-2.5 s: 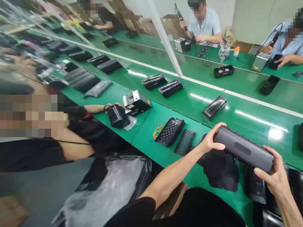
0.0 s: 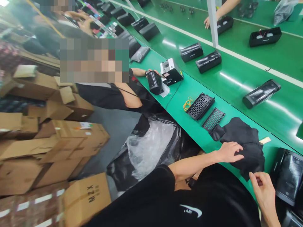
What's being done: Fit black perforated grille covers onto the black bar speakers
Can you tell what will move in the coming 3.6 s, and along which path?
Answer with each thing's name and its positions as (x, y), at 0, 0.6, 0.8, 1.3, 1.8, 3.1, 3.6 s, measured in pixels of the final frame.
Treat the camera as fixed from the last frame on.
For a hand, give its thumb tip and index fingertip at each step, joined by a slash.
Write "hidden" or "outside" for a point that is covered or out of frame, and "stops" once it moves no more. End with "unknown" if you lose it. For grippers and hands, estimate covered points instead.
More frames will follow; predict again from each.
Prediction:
black perforated grille cover: (214, 120) (214, 120) (214, 120) (215, 121) (224, 127) (260, 160) (261, 158)
black mesh fabric sheet: (251, 163) (241, 162) (234, 140) (215, 121) (225, 127) (259, 159) (261, 158)
left hand: (243, 158)/(243, 152) (240, 155)/(234, 151) (225, 138)/(219, 136) (207, 128)/(203, 129) (212, 126)/(210, 126) (244, 145)/(248, 137) (242, 146)/(249, 135)
right hand: (250, 173)/(251, 177) (243, 168)/(241, 159) (241, 142)/(242, 143) (220, 111)/(224, 111) (234, 122)/(238, 122) (276, 165)/(278, 164) (277, 163)/(280, 160)

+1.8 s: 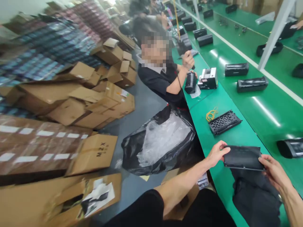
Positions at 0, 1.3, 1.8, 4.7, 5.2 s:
black perforated grille cover: (243, 158) outside outside hidden hidden
black mesh fabric sheet: (243, 157) outside (283, 226) hidden hidden
left hand: (231, 149)/(227, 148) (267, 197)/(272, 187) (263, 196)/(274, 185) outside outside
right hand: (258, 158)/(260, 159) outside outside unknown

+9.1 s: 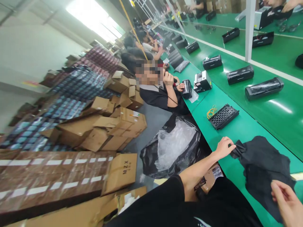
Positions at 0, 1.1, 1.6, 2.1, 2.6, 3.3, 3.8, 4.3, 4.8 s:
black perforated grille cover: hidden hidden (273, 156) (274, 156) (274, 156) (280, 165) (295, 186) (301, 193) (301, 192)
black mesh fabric sheet: hidden hidden (269, 184) (278, 194) (275, 176) (280, 166) (295, 187) (301, 194) (301, 192)
small black fabric patch: (238, 149) (229, 138) stops
left hand: (235, 147)/(234, 147) (209, 117)/(209, 117) (260, 147)/(260, 144) (273, 214)/(272, 216) (264, 161)/(264, 161) (265, 151)/(257, 149) (276, 163)/(267, 155) (277, 166)/(270, 158) (277, 169)/(271, 159)
right hand: (272, 183)/(273, 183) (263, 182)/(263, 185) (265, 195)/(266, 204) (269, 209)/(276, 206) (292, 175)/(292, 179) (298, 162)/(299, 164) outside outside outside

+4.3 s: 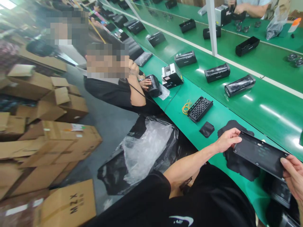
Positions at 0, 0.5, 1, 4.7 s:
black perforated grille cover: (261, 155) (261, 154) (242, 166) hidden
black mesh fabric sheet: (261, 156) (261, 155) (242, 167) hidden
left hand: (244, 141)/(240, 137) (245, 143)/(241, 137) (249, 146)/(248, 161) (277, 134)/(283, 114)
right hand: (280, 158)/(283, 159) (281, 159)/(284, 159) (269, 159)/(262, 155) unknown

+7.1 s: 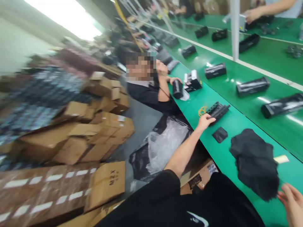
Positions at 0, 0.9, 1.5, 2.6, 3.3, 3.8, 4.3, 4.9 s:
black perforated grille cover: (219, 113) (264, 155) (264, 152) (267, 162) (271, 174) (275, 179) (278, 181) (278, 180)
black mesh fabric sheet: hidden (272, 203) (268, 169) (267, 164) (270, 174) (274, 179) (277, 180) (277, 180)
left hand: (217, 119)/(212, 120) (266, 180)/(267, 166) (267, 181)/(269, 173) (255, 146)/(250, 145) (259, 154)/(259, 151) (262, 159)/(262, 154) (268, 159)/(265, 155) (265, 160)/(266, 155)
right hand: (285, 190)/(287, 189) (274, 208)/(281, 221) (272, 176)/(271, 170) (284, 162)/(286, 164) (290, 181)/(292, 180) (295, 189)/(294, 188) (300, 193)/(302, 193) (299, 192)/(302, 194)

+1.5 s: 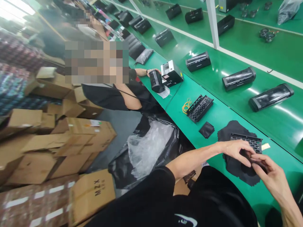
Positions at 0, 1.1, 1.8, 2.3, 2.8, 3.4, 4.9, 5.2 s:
black perforated grille cover: (247, 143) (250, 151) (253, 162) (256, 167) (259, 168) (259, 167) stops
black mesh fabric sheet: (251, 158) (250, 152) (253, 162) (256, 166) (259, 167) stops
left hand: (250, 170)/(252, 161) (239, 137)/(235, 137) (243, 145)/(243, 141) (245, 149)/(245, 144) (250, 149)/(249, 145) (248, 150)/(249, 145) stops
right hand: (254, 164)/(254, 158) (265, 148)/(267, 149) (269, 166)/(271, 163) (273, 172)/(273, 170) (277, 175)/(279, 173) (276, 174)/(280, 174) (278, 173)/(280, 172) (277, 171)/(279, 169)

